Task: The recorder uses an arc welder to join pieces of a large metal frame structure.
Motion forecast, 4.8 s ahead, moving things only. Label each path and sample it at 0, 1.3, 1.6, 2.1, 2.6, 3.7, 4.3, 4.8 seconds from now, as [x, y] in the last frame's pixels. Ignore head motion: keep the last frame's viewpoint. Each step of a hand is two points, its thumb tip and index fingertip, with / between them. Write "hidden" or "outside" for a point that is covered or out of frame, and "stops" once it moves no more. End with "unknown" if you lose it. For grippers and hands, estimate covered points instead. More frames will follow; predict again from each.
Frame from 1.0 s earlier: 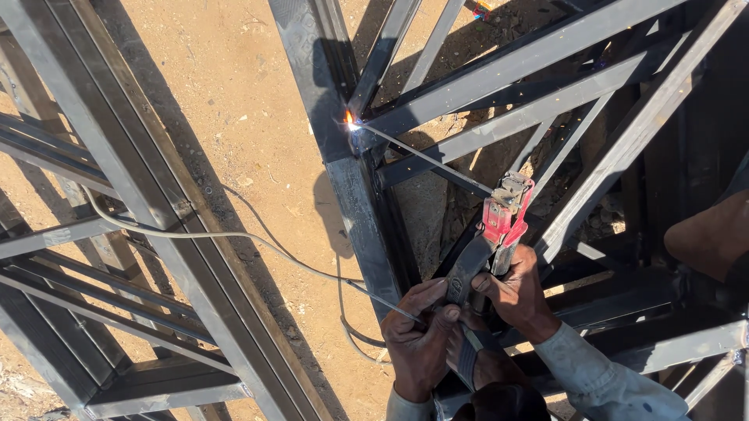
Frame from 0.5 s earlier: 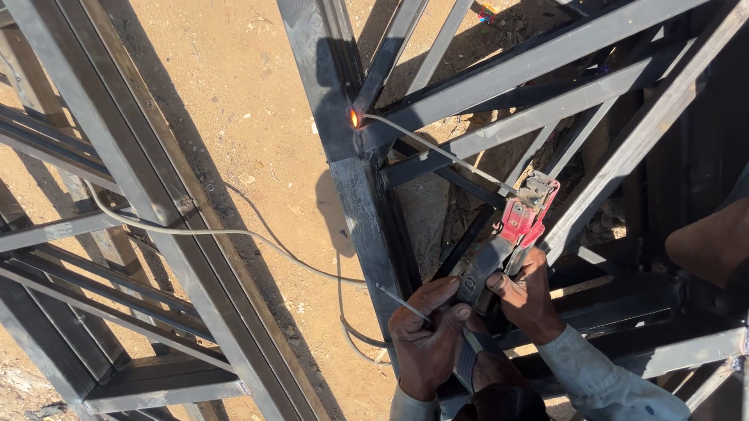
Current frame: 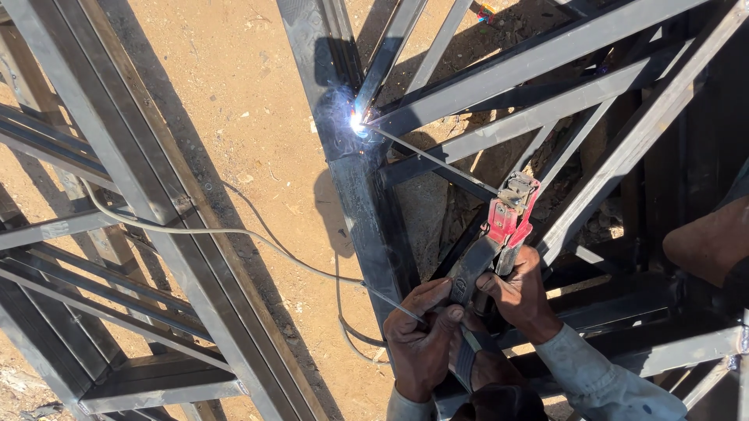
red and black electrode holder with clamped electrode: [501, 232] [500, 222] [519, 222] [500, 223] [512, 219] [567, 208] [729, 153] [386, 218]
spare thin grey welding rod: [397, 305] [398, 297] [405, 298] [396, 294] [401, 292] [334, 247] [335, 274] [157, 353]
left hand: [461, 310]/[449, 285] [467, 304]/[456, 278] [475, 304]/[464, 276] [468, 305]/[455, 279] [463, 305]/[456, 280] [359, 278]/[358, 260] [349, 297]/[346, 274] [194, 375]/[187, 348]
right hand: [474, 279]/[480, 271] [482, 269]/[483, 261] [492, 273]/[490, 255] [481, 271]/[482, 249] [482, 272]/[483, 248] [533, 256]/[555, 194] [669, 251]/[661, 206] [430, 310]/[408, 291]

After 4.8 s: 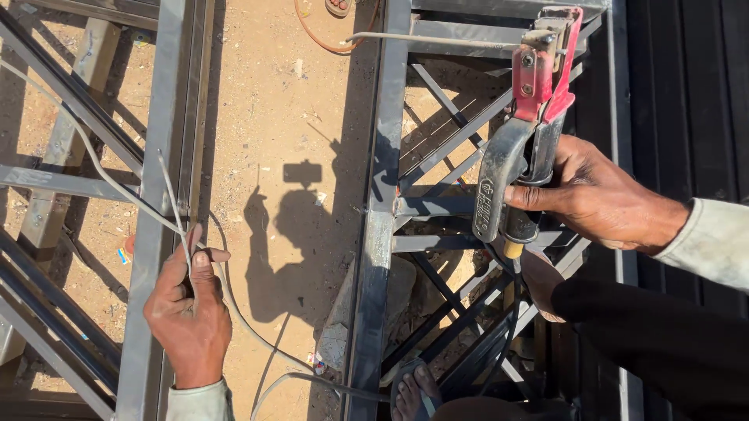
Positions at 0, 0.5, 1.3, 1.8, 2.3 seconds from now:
red and black electrode holder with clamped electrode: [532, 126] [457, 156] [453, 287] [462, 272] [485, 236]
spare thin grey welding rod: [176, 213] [156, 158] hidden hidden outside
left hand: [203, 252]/[198, 229] [182, 215]/[196, 205] unknown
right hand: [513, 198]/[502, 186] [452, 217]/[439, 204] [444, 314]/[445, 291] [546, 176]/[546, 153] [453, 311]/[479, 275]

